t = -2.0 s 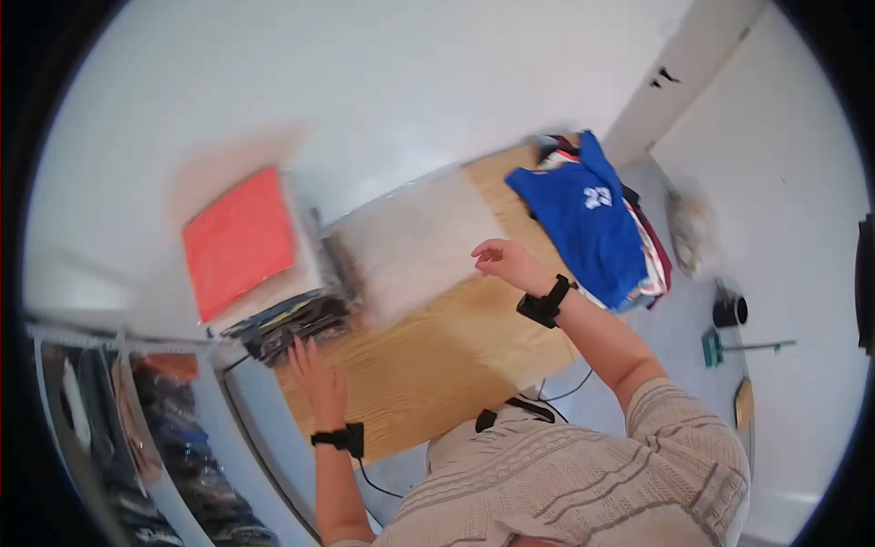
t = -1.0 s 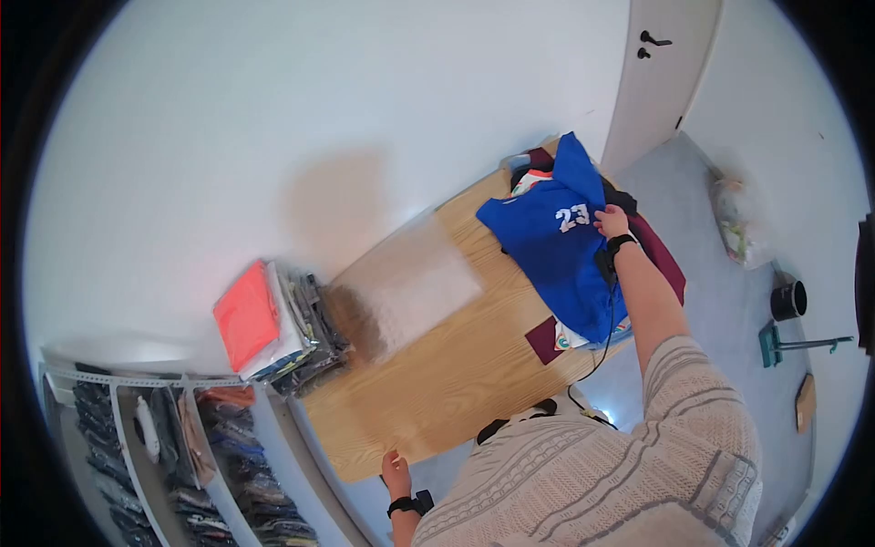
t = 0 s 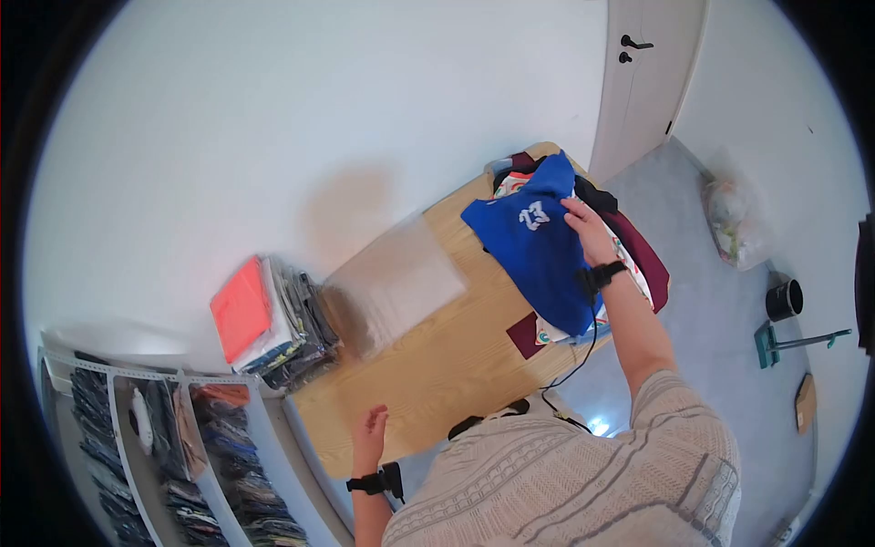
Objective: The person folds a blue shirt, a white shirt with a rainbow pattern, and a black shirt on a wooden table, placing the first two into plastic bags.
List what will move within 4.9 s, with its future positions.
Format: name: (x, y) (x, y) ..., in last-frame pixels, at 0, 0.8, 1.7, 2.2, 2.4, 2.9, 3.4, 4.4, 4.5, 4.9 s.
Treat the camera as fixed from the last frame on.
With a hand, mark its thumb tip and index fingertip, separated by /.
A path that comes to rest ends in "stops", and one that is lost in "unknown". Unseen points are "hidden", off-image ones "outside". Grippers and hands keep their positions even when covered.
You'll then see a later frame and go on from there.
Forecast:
blue shirt: (536, 243) (510, 307) (485, 356) (470, 361) (465, 348) (458, 212) (501, 206) (428, 348) (419, 342) (432, 334)
left hand: (384, 415)/(384, 408) (461, 404)/(453, 376) (373, 394)/(370, 385) (392, 393)/(385, 383) (397, 402)/(388, 393) (434, 400)/(397, 363) (395, 342)/(356, 318) (323, 382)/(324, 379) (328, 366)/(326, 364) (377, 400)/(362, 388)
right hand: (565, 218)/(561, 202) (557, 290)/(567, 268) (543, 377)/(544, 364) (419, 378)/(420, 370) (388, 341)/(382, 341) (276, 305)/(223, 280) outside/(162, 449) (408, 229)/(402, 235) (396, 224)/(392, 227) (504, 305)/(490, 291)

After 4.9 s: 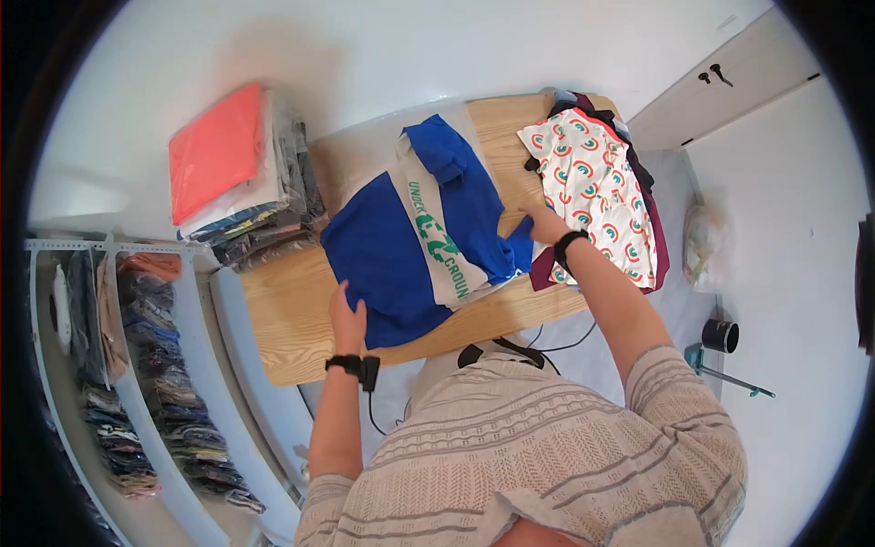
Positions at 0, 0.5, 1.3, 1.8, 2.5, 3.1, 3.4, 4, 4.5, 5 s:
blue shirt: (421, 235) (424, 244) (424, 260) (436, 274) (440, 258) (442, 288) (441, 294) (444, 293) stops
left hand: (361, 300)/(346, 282) (372, 327)/(367, 326) (356, 343)/(357, 345) (335, 331)/(322, 322) (368, 237)/(361, 216) (366, 274)/(369, 266) (361, 291)/(364, 274) (363, 291)/(364, 280) (364, 282)/(349, 271) (365, 283)/(350, 272)
right hand: (534, 231)/(521, 212) (551, 241)/(552, 238) (517, 266)/(528, 255) (522, 234)/(530, 222) (529, 151)/(517, 143) (521, 319)/(516, 311) (524, 245)/(522, 231) (529, 234)/(529, 234) (489, 258)/(492, 272) (445, 305)/(464, 312)

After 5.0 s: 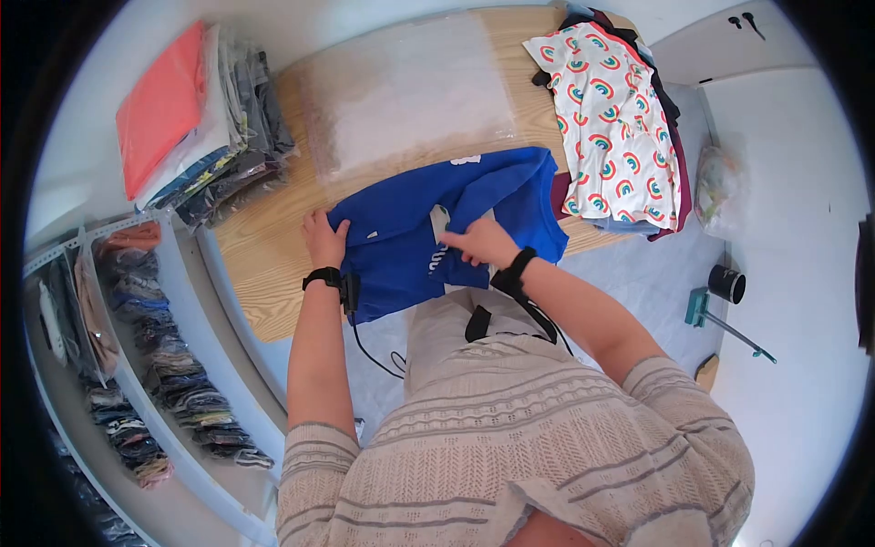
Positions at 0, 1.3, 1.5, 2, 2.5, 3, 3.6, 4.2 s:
blue shirt: (444, 230) (447, 232) (445, 230) (443, 231) (444, 228) (443, 230) (446, 235) (412, 189)
left hand: (345, 222)/(327, 211) (350, 225)/(334, 210) (367, 245)/(366, 227) (355, 253)/(357, 242) (357, 257)/(358, 246) (357, 257)/(359, 245) (335, 236)/(326, 226) (288, 196)/(280, 191)
right hand: (439, 244)/(462, 251) (523, 168)/(531, 189) (508, 175)/(515, 194) (517, 200)/(520, 193) (516, 205)/(513, 202) (529, 238)/(542, 245) (533, 177)/(546, 167) (501, 101)/(511, 95)

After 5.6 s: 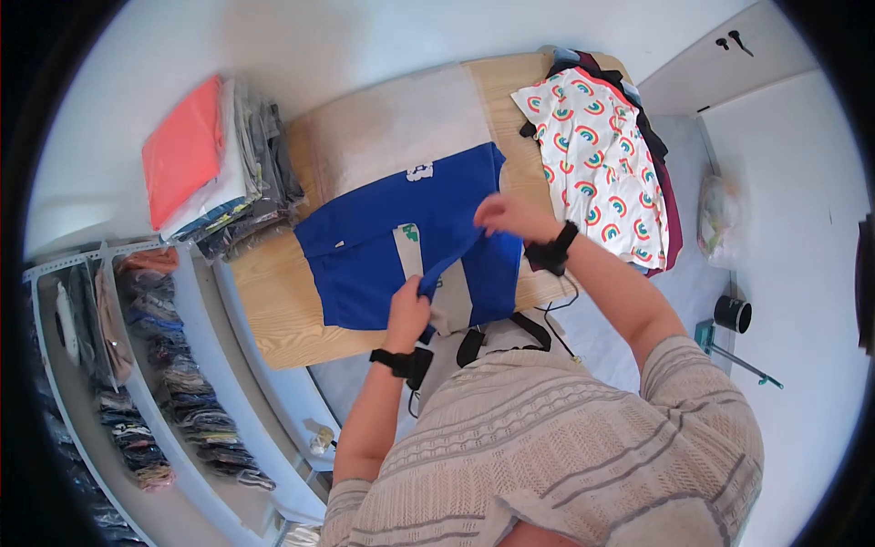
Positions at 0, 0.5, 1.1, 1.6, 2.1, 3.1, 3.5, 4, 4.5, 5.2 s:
blue shirt: (410, 246) (418, 239) (405, 244) (407, 241) (415, 250) (406, 260) (399, 241) (417, 230) (426, 227) (413, 234)
left hand: (422, 295)/(422, 282) (336, 248)/(335, 234) (303, 239)/(300, 243) (310, 284)/(297, 281) (331, 320)/(324, 319) (315, 313)/(320, 307) (309, 288)/(300, 278) (415, 276)/(413, 266) (412, 281)/(405, 260) (321, 276)/(314, 261)
right hand: (487, 225)/(477, 222) (492, 164)/(484, 155) (477, 154)/(485, 153) (499, 164)/(503, 163) (507, 335)/(514, 317) (510, 266)/(498, 263) (486, 218)/(491, 211) (451, 273)/(464, 276) (511, 238)/(514, 223) (514, 241)/(516, 231)

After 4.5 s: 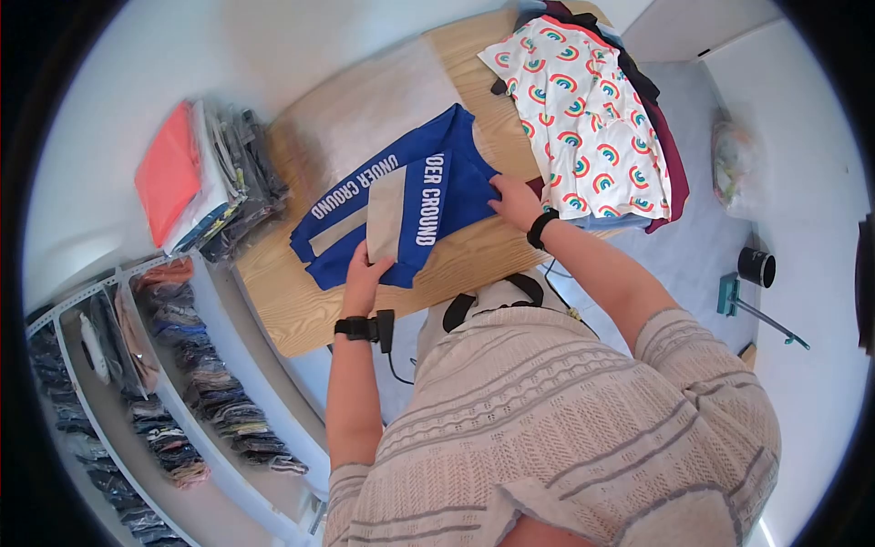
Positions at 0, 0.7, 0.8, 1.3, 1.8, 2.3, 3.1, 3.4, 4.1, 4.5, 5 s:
blue shirt: (399, 201) (390, 209) (385, 209) (383, 208) (392, 206) (382, 256) (368, 262) (399, 226) (418, 220) (411, 220) (409, 219)
left hand: (390, 256)/(383, 236) (310, 262)/(302, 249) (301, 261)/(292, 247) (321, 257)/(300, 257) (324, 247)/(318, 240) (319, 309)/(306, 298) (313, 303)/(309, 284) (374, 239)/(363, 224) (425, 277)/(419, 247) (440, 291)/(439, 259) (428, 275)/(431, 254)
right hand: (492, 200)/(494, 184) (498, 202)/(498, 192) (498, 203)/(497, 193) (496, 206)/(492, 190) (490, 189)/(506, 179) (490, 222)/(494, 213) (389, 266)/(371, 248) (464, 224)/(460, 216) (470, 221)/(483, 210) (473, 253)/(455, 243) (466, 272)/(443, 245)

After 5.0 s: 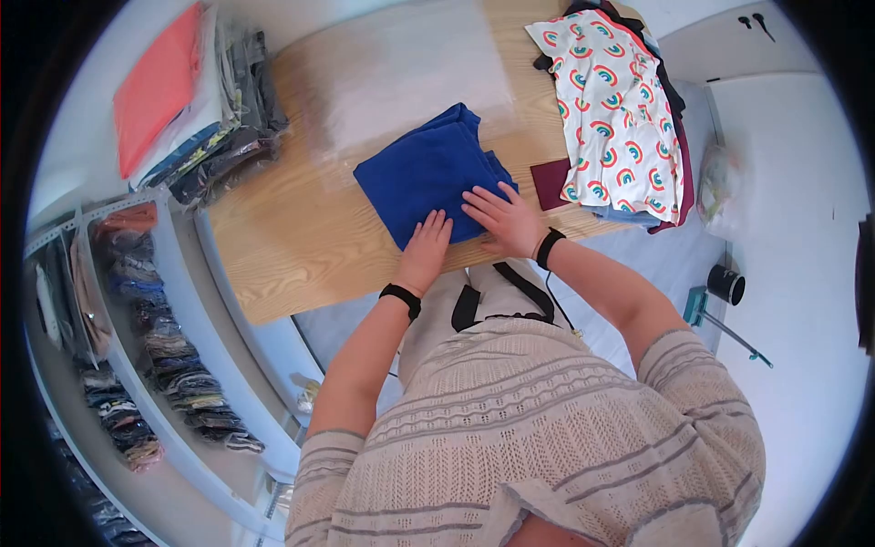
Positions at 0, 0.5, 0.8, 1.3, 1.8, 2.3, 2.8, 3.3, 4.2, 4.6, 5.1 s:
blue shirt: (432, 175) (411, 185) (422, 192) (416, 181) (419, 179) (449, 199) (571, 225) (590, 233) (573, 229) (515, 234) (488, 179)
clear plastic bag: hidden (403, 96) (403, 96) (403, 96) (403, 96) (403, 96) (410, 129) (409, 133) (435, 144) (429, 155) (416, 127)
left hand: (440, 241)/(447, 218) (415, 242)/(411, 211) (400, 222)/(402, 207) (388, 235)/(384, 204) (362, 183)/(361, 190) (328, 209)/(325, 192) (416, 255)/(419, 229) (399, 223)/(383, 195) (444, 235)/(442, 203) (419, 213)/(427, 185) (408, 199)/(412, 153)
right hand: (487, 243)/(468, 209) (459, 220)/(446, 204) (449, 198)/(440, 188) (442, 178)/(428, 162) (440, 171)/(428, 149) (495, 227)/(487, 204) (579, 256)/(591, 250) (594, 264)/(607, 259) (587, 260)/(599, 251) (549, 271)/(551, 251) (521, 215)/(516, 192)

